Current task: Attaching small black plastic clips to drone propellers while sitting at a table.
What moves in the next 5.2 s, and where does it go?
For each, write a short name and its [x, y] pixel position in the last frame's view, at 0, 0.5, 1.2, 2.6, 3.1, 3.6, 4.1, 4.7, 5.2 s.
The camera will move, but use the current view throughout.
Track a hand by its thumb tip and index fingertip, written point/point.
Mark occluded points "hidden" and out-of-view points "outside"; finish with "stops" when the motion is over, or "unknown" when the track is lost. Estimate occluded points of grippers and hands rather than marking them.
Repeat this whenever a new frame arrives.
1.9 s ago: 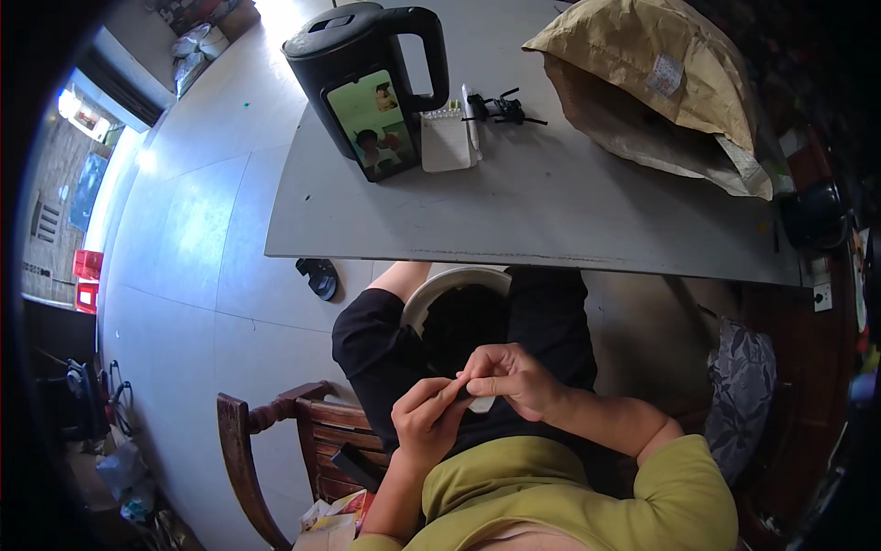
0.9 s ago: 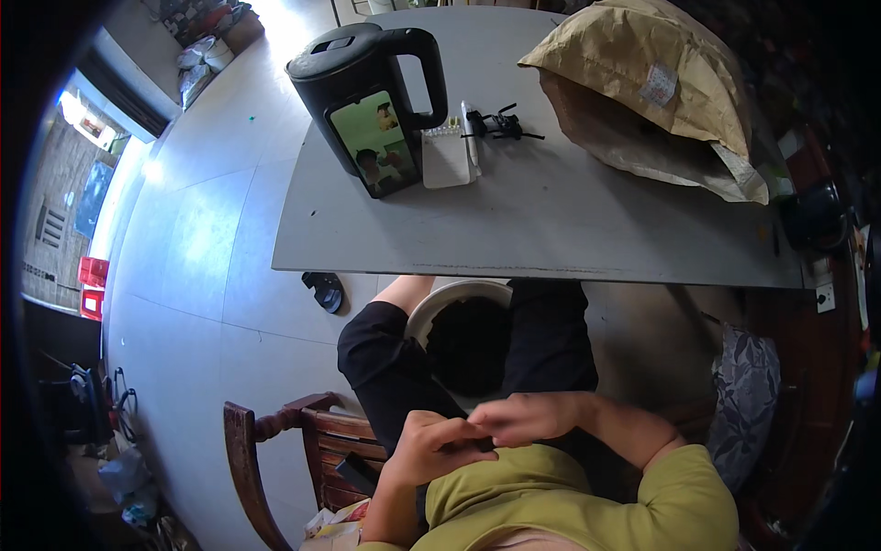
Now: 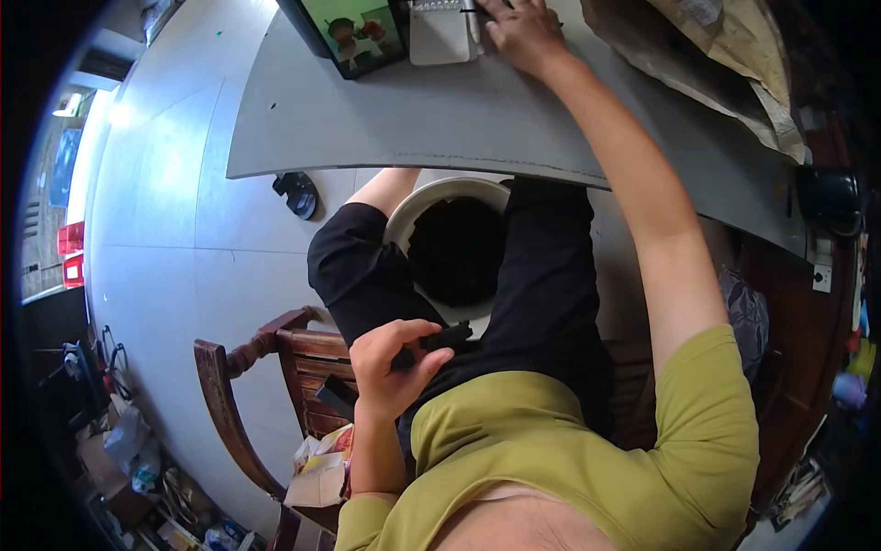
small black plastic clip: [443, 337] [454, 325] [424, 324] hidden hidden hidden hidden hidden hidden
small black plastic clip: hidden hidden [456, 286] [471, 343] [473, 411] [460, 344] [467, 388] [426, 356] [410, 353]
left hand: [453, 351]/[432, 331] [450, 334]/[443, 315] [457, 305]/[435, 279] [493, 361]/[466, 336] [481, 423]/[474, 402] [466, 350]/[452, 326] [475, 393]/[463, 381] [429, 363]/[417, 345] [400, 343]/[409, 336]
right hand: [494, 26]/outside [559, 68]/[550, 50] [462, 259]/[451, 251] [474, 315]/[466, 329] [484, 423]/[468, 416] [476, 350]/[469, 330] [475, 387]/[476, 380] [529, 450]/[515, 445] [624, 141]/[629, 109]

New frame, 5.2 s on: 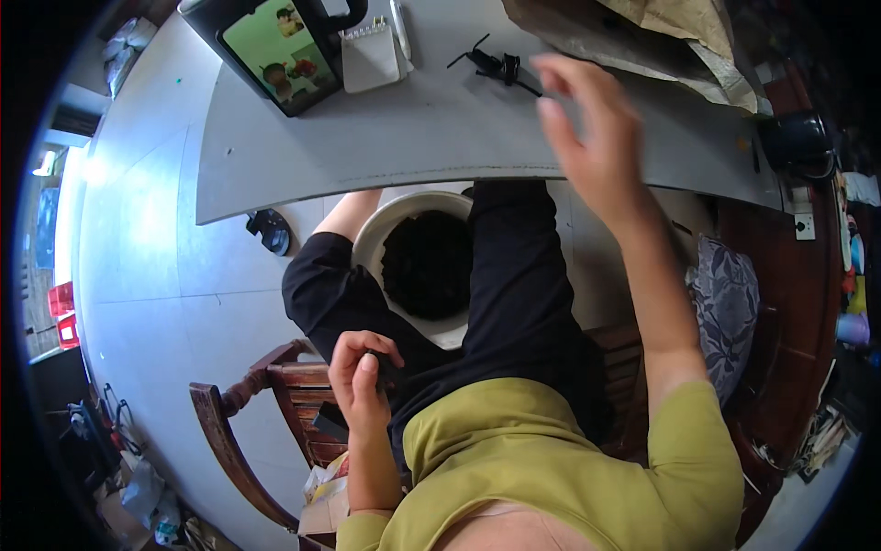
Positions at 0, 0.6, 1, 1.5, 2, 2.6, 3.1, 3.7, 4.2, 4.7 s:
small black plastic clip: [509, 70] [427, 336] [436, 350] [447, 352] [453, 349] [455, 354] [458, 419] [452, 403] hidden hidden
small black plastic clip: [483, 62] [483, 62] [483, 62] [483, 62] [483, 62] [483, 62] [483, 62] [483, 62] [488, 61] [412, 284]
left hand: [369, 356]/[379, 348] [424, 336]/[420, 308] [442, 353]/[436, 332] [450, 360]/[439, 342] [454, 360]/[449, 344] [470, 363]/[441, 347] [475, 431]/[454, 409] [475, 412]/[456, 388] [407, 329]/[397, 302] [393, 290]/[393, 268]
right hand: [556, 121]/[555, 89] [448, 350]/[458, 342] [458, 356]/[456, 337] [458, 345]/[455, 335] [461, 335]/[463, 330] [453, 319]/[442, 340] [471, 421]/[466, 416] [469, 402]/[470, 392] [481, 74]/[498, 63] [436, 276]/[407, 243]

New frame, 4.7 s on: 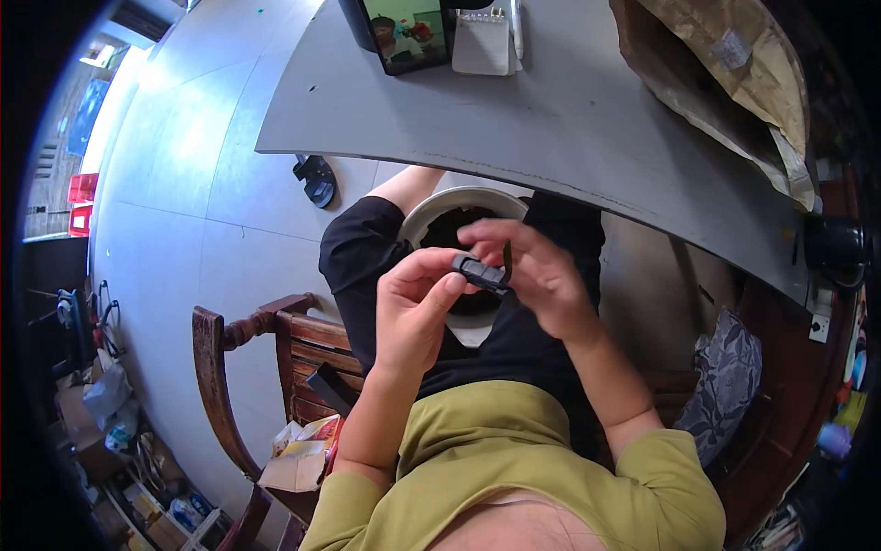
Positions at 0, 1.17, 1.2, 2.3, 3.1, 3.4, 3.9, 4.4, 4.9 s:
brown paper sack: [719, 72] [719, 72] [719, 72] [719, 72] [719, 72] [717, 62] [699, 73] [679, 95] [685, 83]
small black plastic clip: [482, 274] [499, 322] [497, 326] [471, 380] [434, 336] [441, 325] [443, 299] [452, 280] [469, 271]
left hand: [457, 275]/[461, 253] [493, 344]/[495, 306] [493, 348]/[496, 311] [471, 404]/[459, 368] [449, 347]/[433, 329] [439, 333]/[428, 318] [435, 303]/[430, 295] [446, 280]/[438, 278] [464, 276]/[456, 266]
right hand: [505, 273]/[483, 233] [505, 300]/[498, 308] [506, 299]/[494, 310] [493, 383]/[467, 391] [686, 81]/[681, 65] [802, 74]/[798, 50] [686, 57]/[696, 41] [681, 36]/[694, 26] [673, 40]/[686, 26]

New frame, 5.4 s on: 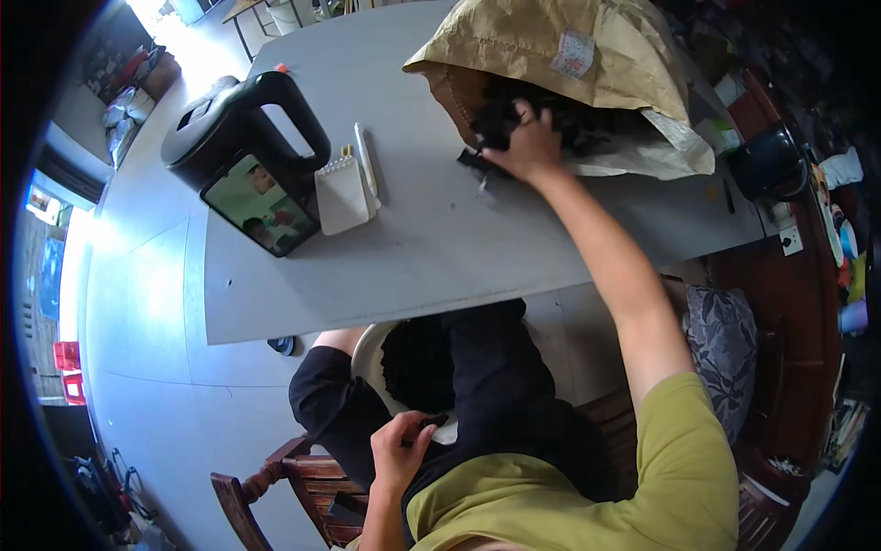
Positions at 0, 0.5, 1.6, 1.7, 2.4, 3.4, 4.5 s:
bunch of black plastic parts: [507, 127] [424, 186] [438, 199] stops
small black plastic clip: [432, 420] [426, 457] hidden hidden hidden hidden hidden
small black plastic clip: hidden hidden [398, 393] [396, 394] [421, 443] [429, 469] [411, 467]
left hand: [431, 427]/[422, 418] [431, 459]/[418, 453] [393, 403]/[389, 386] [392, 405]/[390, 389] [425, 451]/[418, 435] [442, 480]/[426, 465] [401, 466]/[411, 458]
right hand: [488, 155]/[503, 126] [418, 214]/[410, 166] [417, 390]/[413, 382] [418, 395]/[414, 385] [430, 441]/[426, 432] [434, 468]/[429, 465] [530, 257]/[533, 238]

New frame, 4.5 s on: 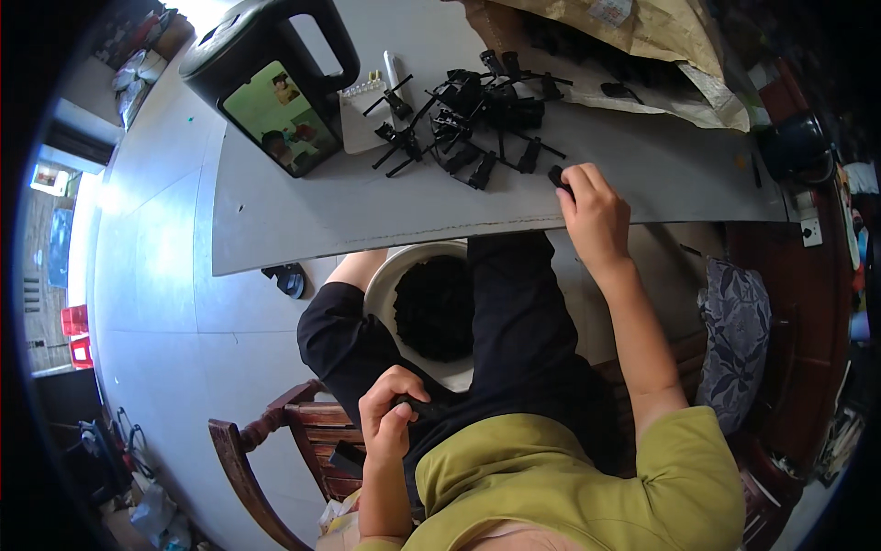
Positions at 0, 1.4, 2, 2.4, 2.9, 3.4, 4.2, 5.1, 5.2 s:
small black plastic clip: [559, 176] [369, 368] [389, 365] [387, 367] [381, 381] [404, 372] hidden hidden hidden
small black plastic clip: [529, 157] [529, 157] [529, 157] [529, 157] [529, 157] [552, 200] [447, 359] [446, 382] [437, 372]
left hand: [409, 405]/[420, 398] [344, 371]/[359, 352] [360, 369]/[376, 351] [366, 368]/[381, 353] [360, 373]/[381, 361] [390, 362]/[397, 368] [437, 371]/[435, 348] [448, 394]/[437, 362] [441, 391]/[426, 369]
right hand: [559, 189]/[564, 169] [499, 517]/[509, 507] outside/[474, 506] outside/[470, 509] [564, 216]/[560, 227] [554, 215]/[553, 196] [472, 367]/[455, 331] [440, 355]/[437, 362] [448, 344]/[431, 365]

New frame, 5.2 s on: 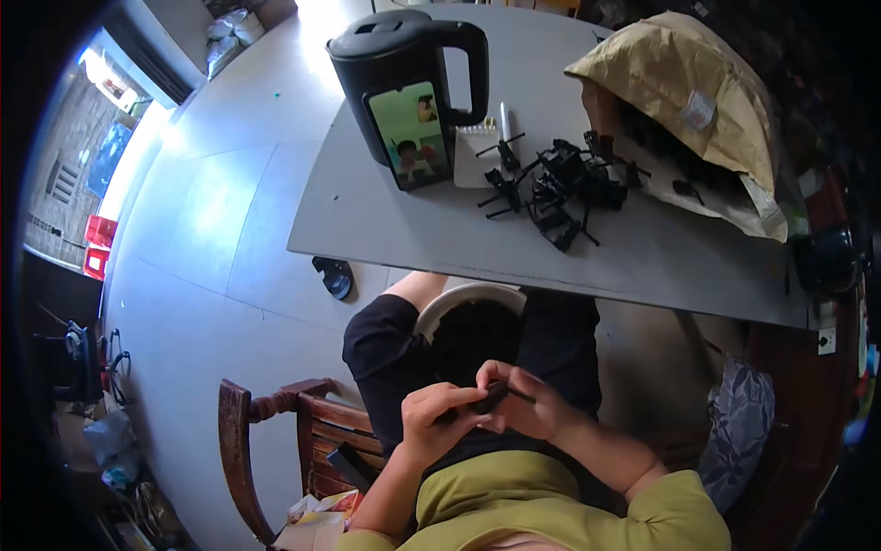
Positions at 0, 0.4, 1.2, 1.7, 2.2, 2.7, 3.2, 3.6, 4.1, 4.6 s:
small black plastic clip: [491, 397] [482, 424] [474, 449] [489, 466] [484, 454] [479, 440] [456, 418] [466, 402] hidden hidden
small black plastic clip: [566, 236] [566, 236] [566, 236] [566, 236] [571, 245] [576, 255] [580, 264] [543, 330] [500, 406] [500, 423]
left hand: [488, 415]/[484, 391] [484, 431]/[476, 412] [478, 456]/[472, 442] [492, 474]/[487, 456] [521, 485]/[519, 466] [500, 451]/[495, 430] [435, 410]/[455, 403] [484, 403]/[478, 397] [489, 419]/[489, 401] [502, 442]/[499, 417]
right hand: [513, 373]/[487, 389] [493, 410]/[475, 417] [489, 432]/[471, 447] [495, 470]/[485, 469] [533, 478]/[512, 474] [508, 436]/[500, 426] [597, 268]/[585, 242] [543, 359]/[538, 338] [516, 411]/[510, 398] [506, 429]/[508, 417]

